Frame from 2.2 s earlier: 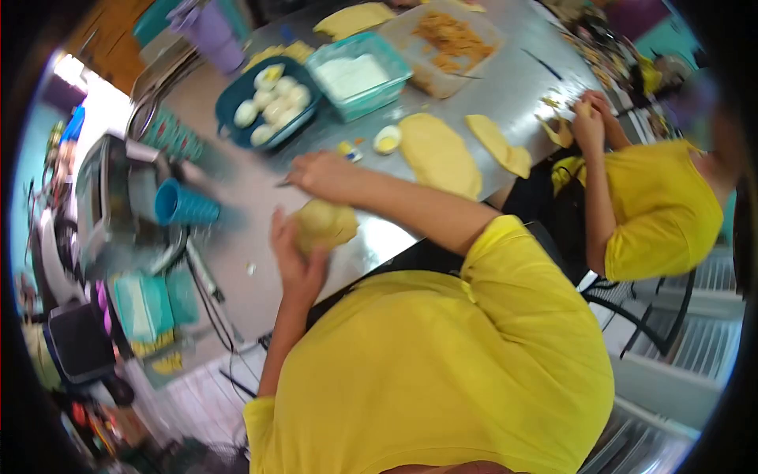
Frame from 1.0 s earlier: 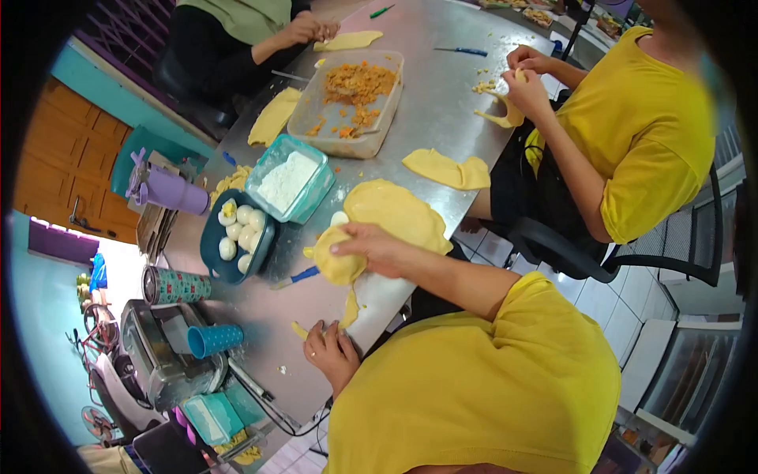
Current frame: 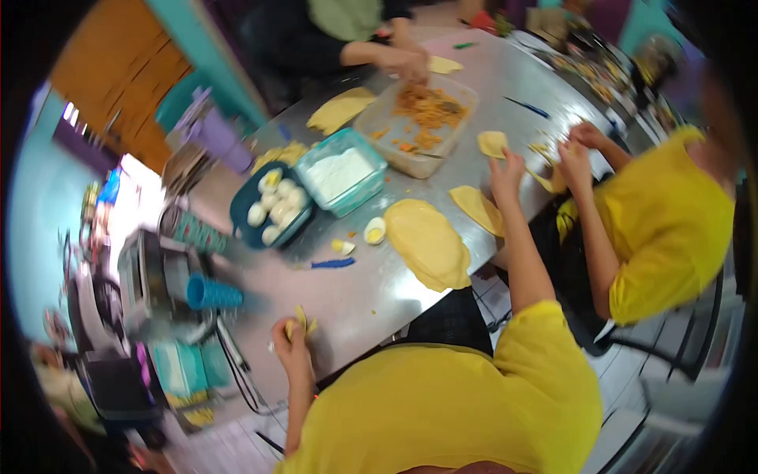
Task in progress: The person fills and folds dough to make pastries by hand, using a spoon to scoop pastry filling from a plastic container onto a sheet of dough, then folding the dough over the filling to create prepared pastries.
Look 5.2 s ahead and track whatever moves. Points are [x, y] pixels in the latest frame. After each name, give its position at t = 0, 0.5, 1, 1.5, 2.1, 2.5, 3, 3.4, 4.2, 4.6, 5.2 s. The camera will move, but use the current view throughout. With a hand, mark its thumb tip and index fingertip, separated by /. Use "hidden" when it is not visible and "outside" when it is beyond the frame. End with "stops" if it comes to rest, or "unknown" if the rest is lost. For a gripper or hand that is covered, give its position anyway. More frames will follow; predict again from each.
dough trimmings: [300, 325] [295, 319] [191, 433] hidden hidden hidden hidden hidden hidden hidden hidden
blue-handled knife: [326, 264] [326, 264] [326, 264] [326, 264] [326, 264] [326, 264] [326, 264] [326, 264] [326, 264] [334, 277] hidden
oval dough sheet: [426, 242] [426, 242] [426, 242] [426, 242] [416, 246] [425, 244] [429, 242] [425, 243] [298, 320] [262, 298] [312, 294]
left hand: [296, 325]/[291, 320] [299, 329]/[296, 320] [185, 445]/[182, 436] [186, 405]/[178, 399] [171, 422]/[162, 419] [200, 396]/[182, 395] [301, 351]/[285, 339] [303, 350]/[287, 336] [291, 322]/[293, 311] [238, 287]/[246, 274] [343, 350]/[336, 331]
right hand: [491, 160]/[501, 149] [348, 311]/[334, 297] [350, 301]/[341, 286] [352, 301]/[342, 287] [408, 214]/[403, 202] [408, 213]/[405, 204] [413, 210]/[414, 209] [423, 214]/[427, 216] [290, 306]/[279, 298] [356, 293]/[354, 289] [340, 255]/[342, 246]

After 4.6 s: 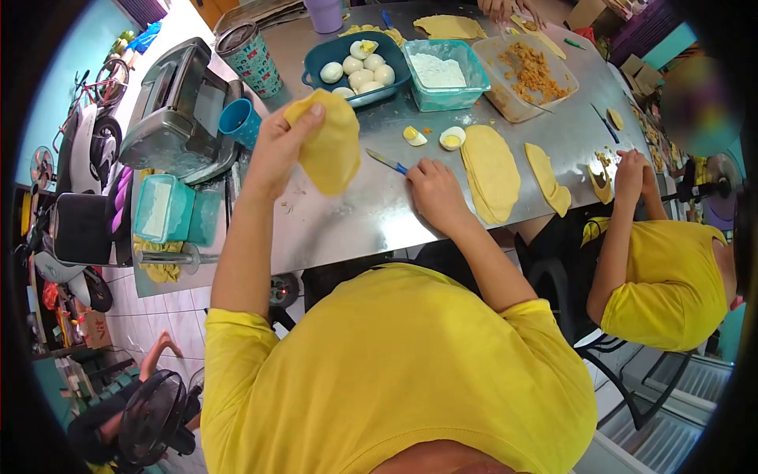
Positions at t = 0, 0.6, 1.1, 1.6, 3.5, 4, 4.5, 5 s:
blue-handled knife: [391, 164] hidden hidden hidden [447, 183] stops
oval dough sheet: [328, 141] [363, 169] stops
boiled egg wedge: [411, 134] [407, 134] [402, 134] [396, 148] [369, 208] stops
metal spoon: [539, 107] [539, 107] [539, 107] [539, 107] [555, 68] [554, 89] stops
left hand: [321, 110]/[329, 105] [375, 239]/[376, 216] [399, 179]/[389, 146] [361, 214]/[347, 181] [377, 213]/[373, 182] stops
right hand: [414, 185]/[413, 180] [413, 143]/[420, 135] [410, 145]/[414, 140] [401, 155]/[407, 150] [558, 67]/[556, 65] [560, 75]/[556, 80] [562, 74]/[553, 84] [573, 82]/[562, 84]

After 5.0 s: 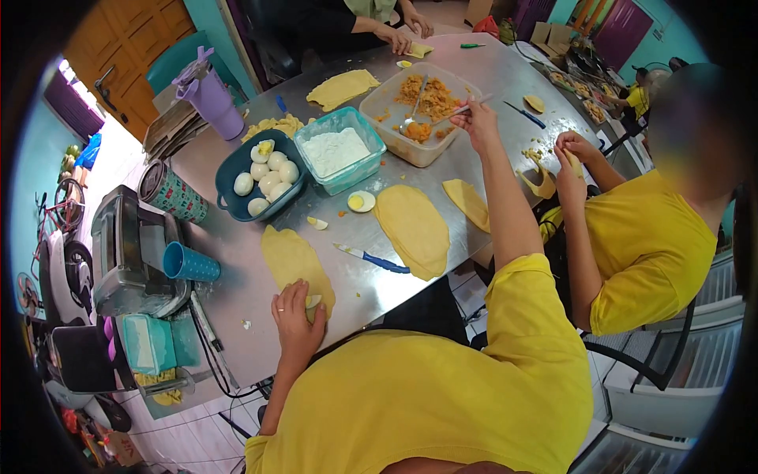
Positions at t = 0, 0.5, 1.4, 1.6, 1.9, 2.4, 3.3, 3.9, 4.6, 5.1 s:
metal spoon: [450, 116] [457, 120] [323, 268] [321, 272] [320, 275] [342, 266] [469, 171] [445, 141] stops
scoop of orange filling: [418, 132] [420, 131] [303, 286] stops
left hand: [319, 308]/[305, 284] [320, 309]/[305, 286] [306, 290]/[292, 272] [314, 292]/[307, 278] [315, 294]/[309, 284] [311, 292]/[304, 285] [295, 290]/[288, 279] [314, 303]/[309, 288] [297, 303]/[293, 297] [314, 306]/[311, 296]
right hand: [471, 96]/[460, 104] [471, 105]/[463, 109] [343, 237]/[339, 226] [340, 241]/[335, 230] [339, 245]/[333, 234] [368, 231]/[363, 222] [483, 160]/[478, 156] [430, 186]/[439, 173] [323, 298]/[319, 294] [321, 286]/[312, 278]

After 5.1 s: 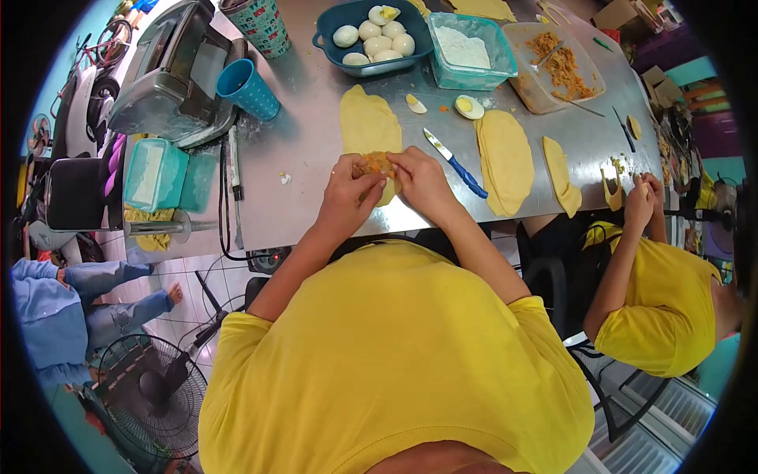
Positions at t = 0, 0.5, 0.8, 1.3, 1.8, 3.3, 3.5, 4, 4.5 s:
oval dough sheet: [371, 141] [371, 141] [371, 141] [371, 141] [370, 140] [377, 182] [376, 184] stops
left hand: [379, 186]/[382, 173] [355, 176]/[355, 173] [361, 177]/[356, 170] [355, 174]/[355, 168] [355, 171]/[355, 165] [379, 189]/[359, 155] [381, 188]/[362, 154] [375, 187]/[356, 152] [350, 182]/[343, 157]
right hand: [397, 167]/[391, 156] [399, 179]/[400, 177] [397, 180]/[400, 177] [390, 181]/[394, 178] [374, 96]/[373, 92] [399, 191]/[392, 174] [405, 175]/[398, 152] [405, 187]/[404, 164] [399, 207]/[391, 193]

